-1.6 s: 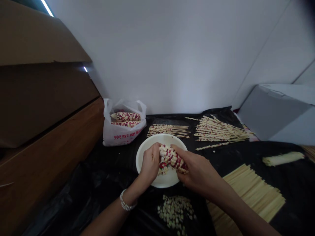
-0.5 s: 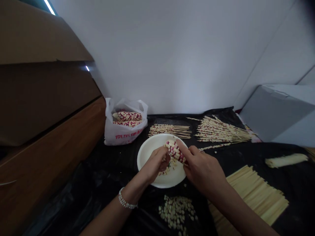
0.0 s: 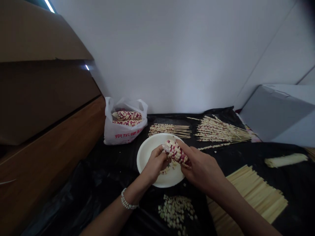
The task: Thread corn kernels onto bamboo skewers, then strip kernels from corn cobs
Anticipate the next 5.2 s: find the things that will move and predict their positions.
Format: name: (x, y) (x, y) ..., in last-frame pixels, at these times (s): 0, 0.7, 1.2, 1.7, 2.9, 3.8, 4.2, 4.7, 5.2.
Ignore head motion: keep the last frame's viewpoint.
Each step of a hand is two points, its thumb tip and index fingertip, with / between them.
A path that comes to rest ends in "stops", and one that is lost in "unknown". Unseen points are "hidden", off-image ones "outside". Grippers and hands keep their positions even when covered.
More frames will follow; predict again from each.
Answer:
left hand: (171, 155)/(170, 154) (170, 158)/(167, 160) (171, 154)/(168, 158) (172, 150)/(169, 157) (172, 148)/(171, 154) (172, 160)/(171, 157) (172, 153)/(171, 156) (172, 156)/(175, 148) (171, 152)/(172, 148)

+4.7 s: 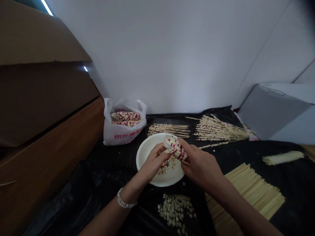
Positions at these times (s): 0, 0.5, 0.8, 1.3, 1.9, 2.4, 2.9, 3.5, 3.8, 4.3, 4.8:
left hand: (170, 155)/(172, 147) (168, 151)/(169, 147) (169, 153)/(172, 152) (166, 150)/(168, 149) (165, 150)/(165, 150) (164, 150)/(165, 151) (161, 144)/(162, 149) (167, 147)/(168, 139) (166, 150)/(166, 142) (166, 150)/(168, 143) (164, 152)/(167, 145)
right hand: (185, 160)/(178, 140) (186, 159)/(180, 139) (187, 159)/(181, 139) (183, 158)/(178, 138) (182, 159)/(175, 139) (180, 163)/(172, 141) (181, 159)/(178, 136) (181, 161)/(174, 139) (179, 162)/(172, 143) stops

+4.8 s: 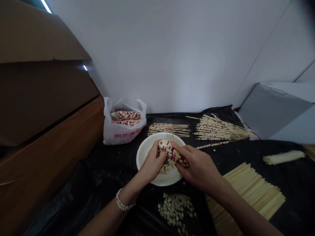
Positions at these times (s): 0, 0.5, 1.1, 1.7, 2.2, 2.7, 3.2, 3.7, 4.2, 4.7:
purple and white corn cob: (173, 153) (177, 150) (174, 153) (179, 149) (178, 150) (179, 148) (180, 146) (175, 148) (170, 151) (172, 151)
left hand: (165, 152)/(168, 145) (170, 150)/(171, 143) (169, 150)/(168, 147) (164, 146)/(163, 143) (167, 148)/(167, 147) (170, 159)/(170, 158) (171, 153)/(168, 159) (168, 146)/(170, 140) (163, 151)/(164, 149) unknown
right hand: (179, 162)/(171, 143) (181, 160)/(174, 139) (180, 162)/(172, 143) (182, 159)/(177, 138) (182, 159)/(176, 138) (182, 156)/(178, 137) (182, 154)/(180, 134) (181, 157)/(176, 138) (179, 160)/(172, 144) (180, 161)/(173, 142)

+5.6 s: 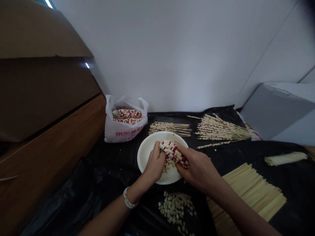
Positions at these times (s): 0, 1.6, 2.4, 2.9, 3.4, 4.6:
left hand: (165, 153)/(165, 148) (158, 142)/(164, 144) (162, 143)/(165, 143) stops

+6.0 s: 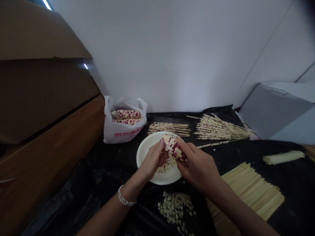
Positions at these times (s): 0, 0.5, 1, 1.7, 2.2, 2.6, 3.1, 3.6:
left hand: (163, 139)/(164, 154) (164, 143)/(166, 149) (166, 142)/(166, 151) (165, 144)/(166, 149) (166, 145)/(164, 152) (169, 149)/(167, 150) stops
right hand: (180, 158)/(176, 138) (179, 162)/(173, 142) (180, 161)/(174, 141) (178, 166)/(172, 144) (181, 160)/(173, 141) (182, 161)/(176, 138) (181, 161)/(173, 142) (183, 160)/(176, 139)

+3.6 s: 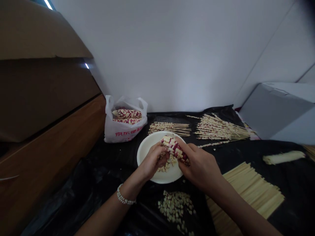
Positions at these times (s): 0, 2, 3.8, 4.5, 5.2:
left hand: (168, 149)/(166, 150) (166, 152)/(165, 149) (164, 144)/(163, 147) stops

